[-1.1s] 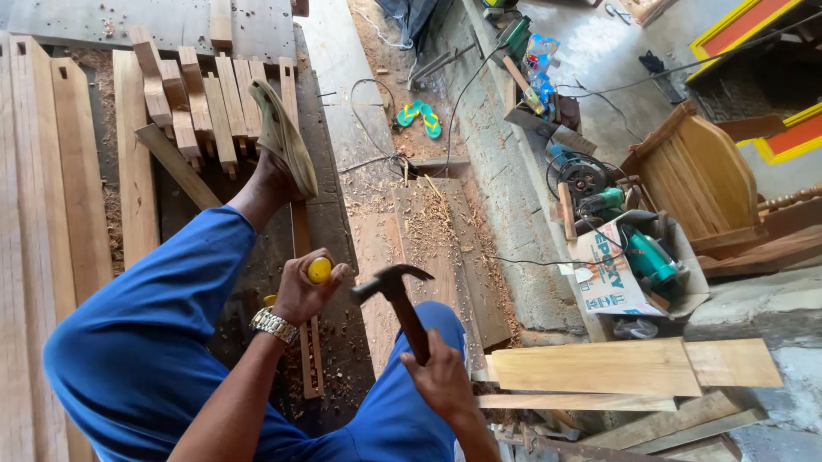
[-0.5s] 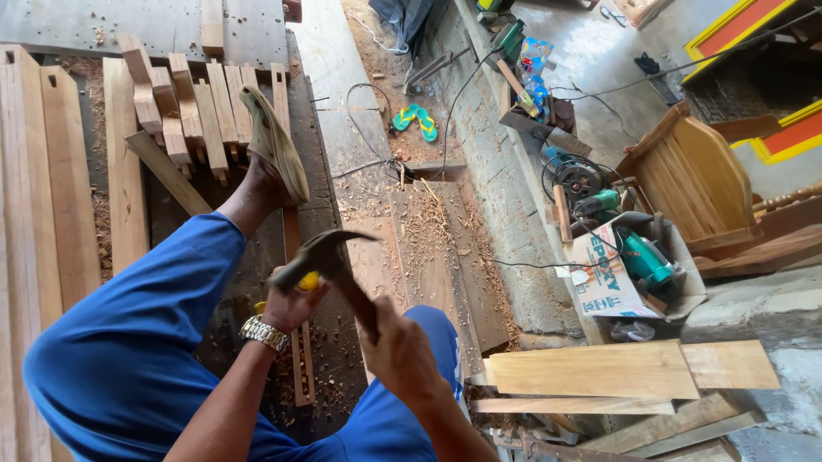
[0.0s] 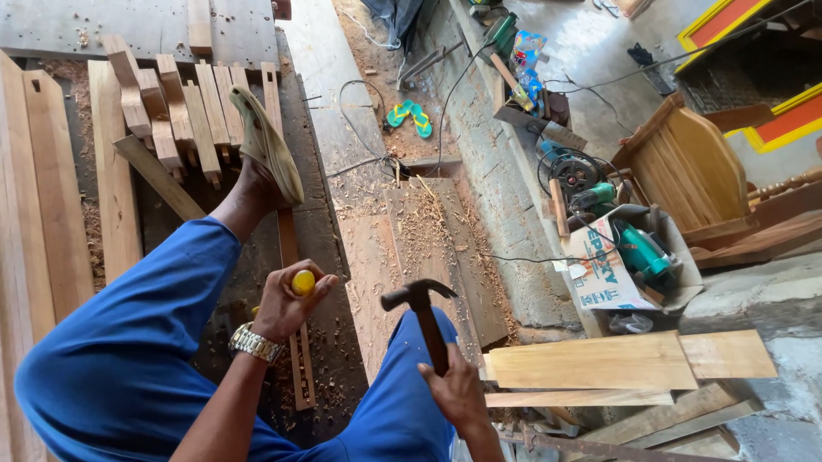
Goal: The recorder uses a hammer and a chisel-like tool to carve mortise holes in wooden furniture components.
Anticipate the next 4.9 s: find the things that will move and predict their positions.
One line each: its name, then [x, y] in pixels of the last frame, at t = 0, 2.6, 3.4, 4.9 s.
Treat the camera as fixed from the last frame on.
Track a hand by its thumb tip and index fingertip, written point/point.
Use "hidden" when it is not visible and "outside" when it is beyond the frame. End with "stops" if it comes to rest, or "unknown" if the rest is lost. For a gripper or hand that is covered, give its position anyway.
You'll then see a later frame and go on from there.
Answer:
claw hammer with wooden handle: [428, 323] hidden [474, 356] [376, 340]
yellow-handled chisel: [302, 284] [285, 255] [277, 269] [318, 297]
left hand: [334, 281]/[323, 288] [314, 250]/[307, 255] [304, 252]/[300, 259] [344, 306]/[348, 296]
right hand: [417, 365]/[440, 360] [460, 436]/[459, 417] [456, 376]/[467, 365] [379, 331]/[391, 303]

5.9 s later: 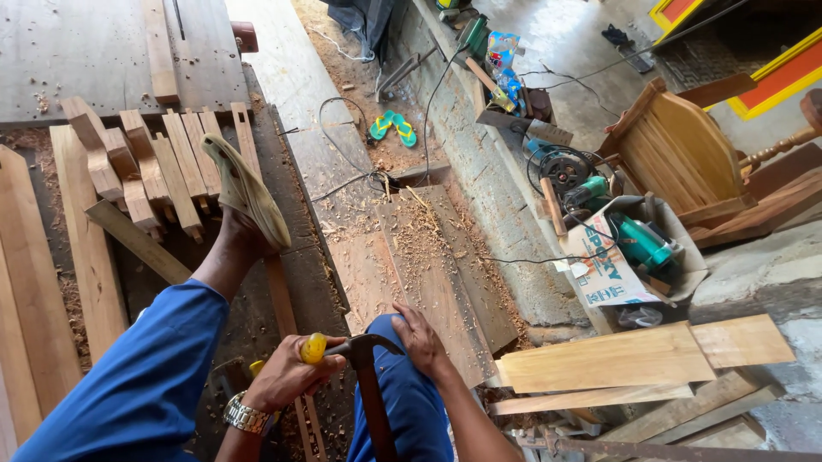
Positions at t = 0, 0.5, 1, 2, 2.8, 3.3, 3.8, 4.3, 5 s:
claw hammer with wooden handle: [371, 393] [371, 393] [373, 392] [374, 394] [375, 382] [399, 365] [410, 356] [400, 354] [404, 353]
yellow-handled chisel: [312, 350] [314, 350] [315, 350] [317, 354] [308, 347] [321, 352] [287, 340] [259, 357] [257, 358]
left hand: [342, 359]/[348, 345] [344, 358]/[349, 341] [346, 360]/[351, 341] [348, 361]/[354, 343] [342, 354]/[348, 334] [358, 359]/[360, 332] [315, 331]/[319, 334] [265, 315]/[262, 325] [259, 313]/[258, 325]
right hand: [395, 319]/[394, 305] [407, 401]/[426, 360] [414, 436]/[442, 393] [430, 342]/[452, 322] [369, 446]/[378, 435] [396, 401]/[423, 385] [401, 392]/[417, 389] [391, 386]/[404, 380] [394, 382]/[410, 378]

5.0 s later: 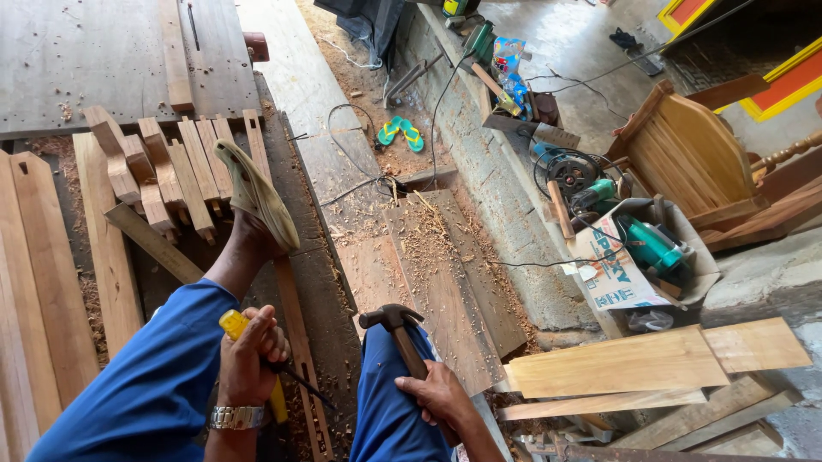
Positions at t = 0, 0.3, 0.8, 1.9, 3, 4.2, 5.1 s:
left hand: [267, 311]/[265, 322] [266, 310]/[264, 322] [266, 310]/[264, 322] [267, 311]/[266, 322] [266, 310]/[265, 320] [252, 309]/[262, 299] [258, 314]/[260, 302]

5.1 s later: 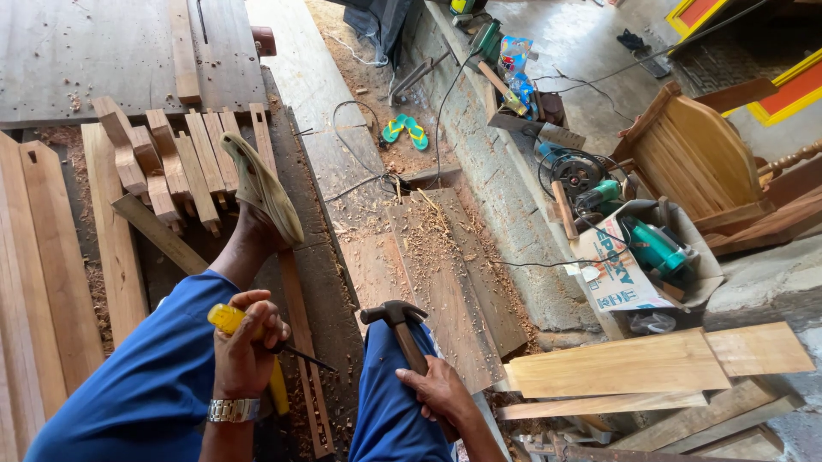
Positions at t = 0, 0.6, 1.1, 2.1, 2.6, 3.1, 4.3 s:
yellow-handled chisel: [267, 338] [267, 338] [267, 338] [269, 339] [269, 339] [268, 339] [275, 292]
left hand: [261, 307]/[263, 295] [261, 307]/[264, 296] [262, 308]/[265, 296] [263, 307]/[266, 296] [264, 307]/[267, 296] [263, 307]/[266, 295] [309, 277]/[299, 295]

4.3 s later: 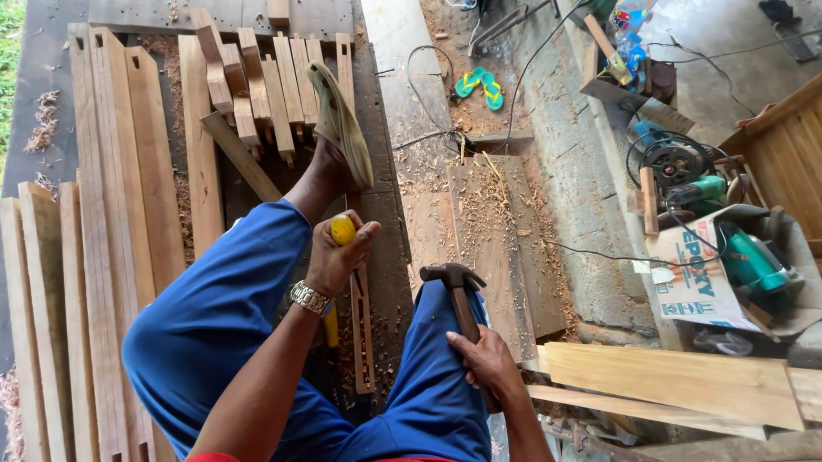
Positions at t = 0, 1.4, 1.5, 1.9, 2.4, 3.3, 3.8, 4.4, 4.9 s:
claw hammer with wooden handle: [464, 314] [464, 316] [465, 314] [474, 292] [547, 209] [537, 205] [419, 272] [453, 261] [416, 289]
yellow-handled chisel: [343, 234] [367, 240] [374, 241] [380, 234] [380, 236] [378, 246] [382, 261] [361, 258] [358, 262]
left hand: [377, 226]/[364, 242] [400, 238]/[381, 253] [405, 240]/[385, 254] [411, 237]/[391, 249] [409, 239]/[389, 251] [404, 247]/[384, 257] [402, 263]/[394, 257] [387, 259]/[373, 262] [387, 269]/[379, 257]
right hand: [450, 333]/[465, 340] [450, 334]/[465, 340] [451, 336]/[473, 334] [454, 323]/[472, 315] [491, 266]/[517, 250] [491, 262]/[520, 259] [432, 309]/[445, 284] [434, 303]/[454, 291] [425, 332]/[446, 321]

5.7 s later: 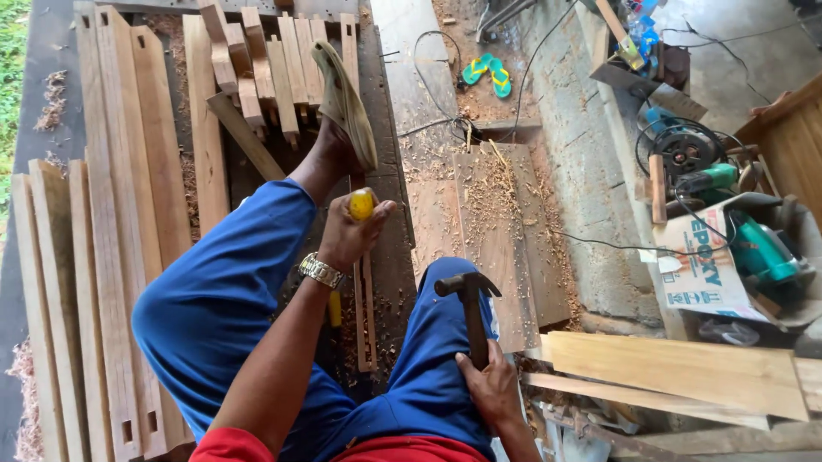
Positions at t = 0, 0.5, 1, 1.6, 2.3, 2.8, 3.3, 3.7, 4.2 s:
claw hammer with wooden handle: [474, 323] [478, 323] [478, 323] [475, 308] [652, 193] [428, 229] [534, 210] [453, 231] [519, 224]
yellow-handled chisel: [361, 209] [351, 212] [355, 211] [369, 208] [373, 220] [378, 228] [375, 232] stops
left hand: [392, 206]/[378, 222] [385, 203]/[371, 220] [389, 205]/[375, 222] [399, 206]/[381, 221] [401, 218]/[384, 229] [400, 223]/[386, 229] [400, 227]/[387, 231] stops
right hand: [458, 355]/[479, 349] [461, 353]/[484, 343] [461, 354]/[489, 338] [455, 340]/[478, 339] [566, 166]/[603, 171] [438, 274]/[457, 255] [476, 246]/[486, 247] [454, 274]/[474, 259] [474, 242]/[483, 235]

